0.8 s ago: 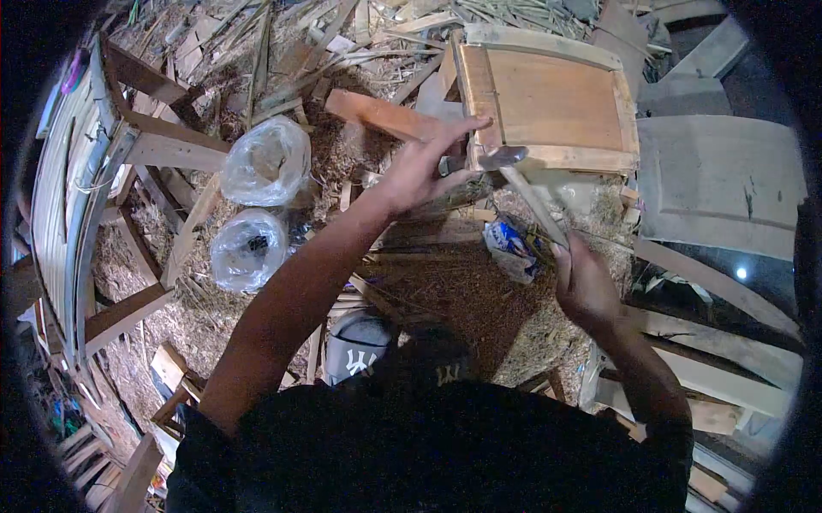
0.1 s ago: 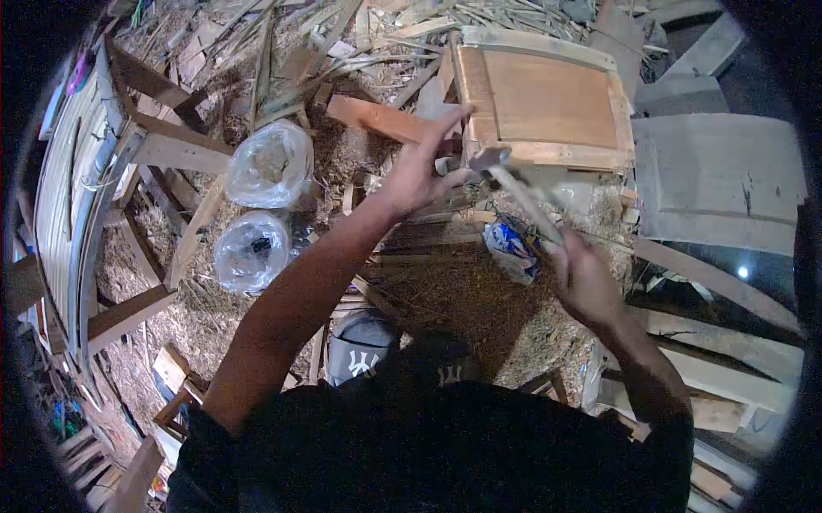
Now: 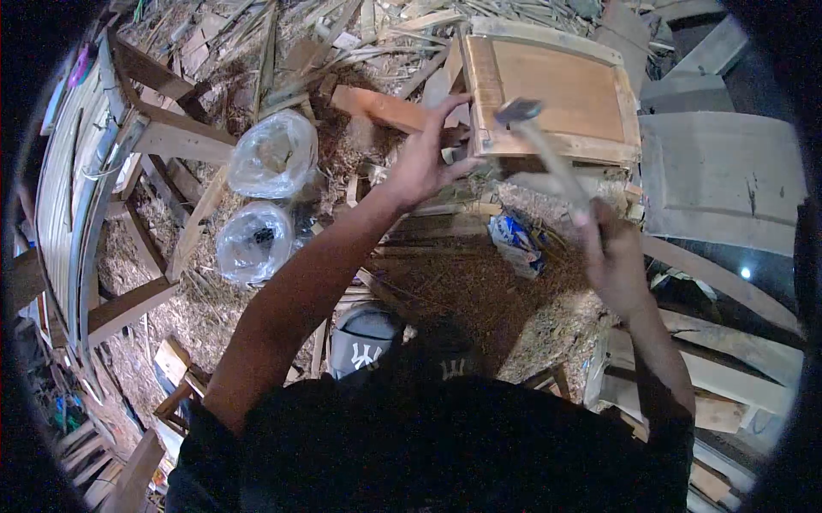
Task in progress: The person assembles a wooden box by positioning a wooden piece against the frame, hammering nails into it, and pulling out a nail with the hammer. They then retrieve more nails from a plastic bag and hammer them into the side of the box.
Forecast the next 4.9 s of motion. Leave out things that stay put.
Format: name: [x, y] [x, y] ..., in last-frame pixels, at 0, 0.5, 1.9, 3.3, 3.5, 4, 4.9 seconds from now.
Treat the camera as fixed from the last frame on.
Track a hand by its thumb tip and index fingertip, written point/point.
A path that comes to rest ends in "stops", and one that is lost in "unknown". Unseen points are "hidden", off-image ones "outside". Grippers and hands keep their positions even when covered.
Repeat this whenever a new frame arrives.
wooden-handled hammer: [548, 155] [563, 114] [574, 171] [533, 85] [533, 83] [631, 72] [700, 116]
wooden box frame with panel and legs: [547, 97] [546, 89] [546, 92] [558, 82] [557, 80] [567, 80] [641, 106]
left hand: [480, 160]/[464, 100] [481, 157]/[480, 130] [471, 157]/[477, 127] [493, 140]/[490, 97] [482, 143]/[485, 97] [462, 145]/[466, 109] [558, 148]/[560, 105]
right hand: [578, 215]/[579, 212] [578, 152]/[593, 128] [586, 229]/[584, 194] [559, 128]/[566, 94] [559, 131]/[568, 103] [618, 126]/[617, 100] [677, 145]/[671, 154]

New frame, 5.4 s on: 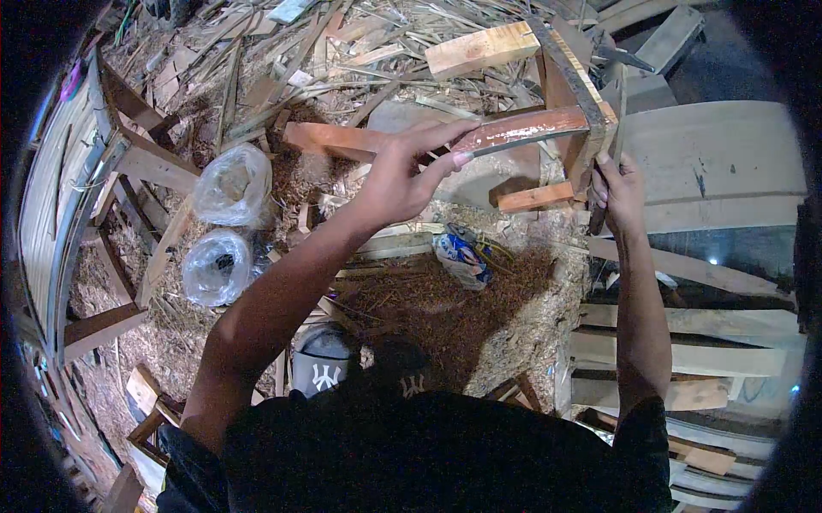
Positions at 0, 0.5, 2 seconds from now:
wooden-handled hammer: [619, 113] [599, 108] [516, 136]
wooden box frame with panel and legs: [556, 113] [536, 114] [466, 127]
left hand: [464, 155]/[473, 120] [450, 174]/[455, 129] [393, 146]/[399, 176]
right hand: [598, 148]/[595, 158] [575, 152]/[573, 143] [505, 190]/[506, 162]

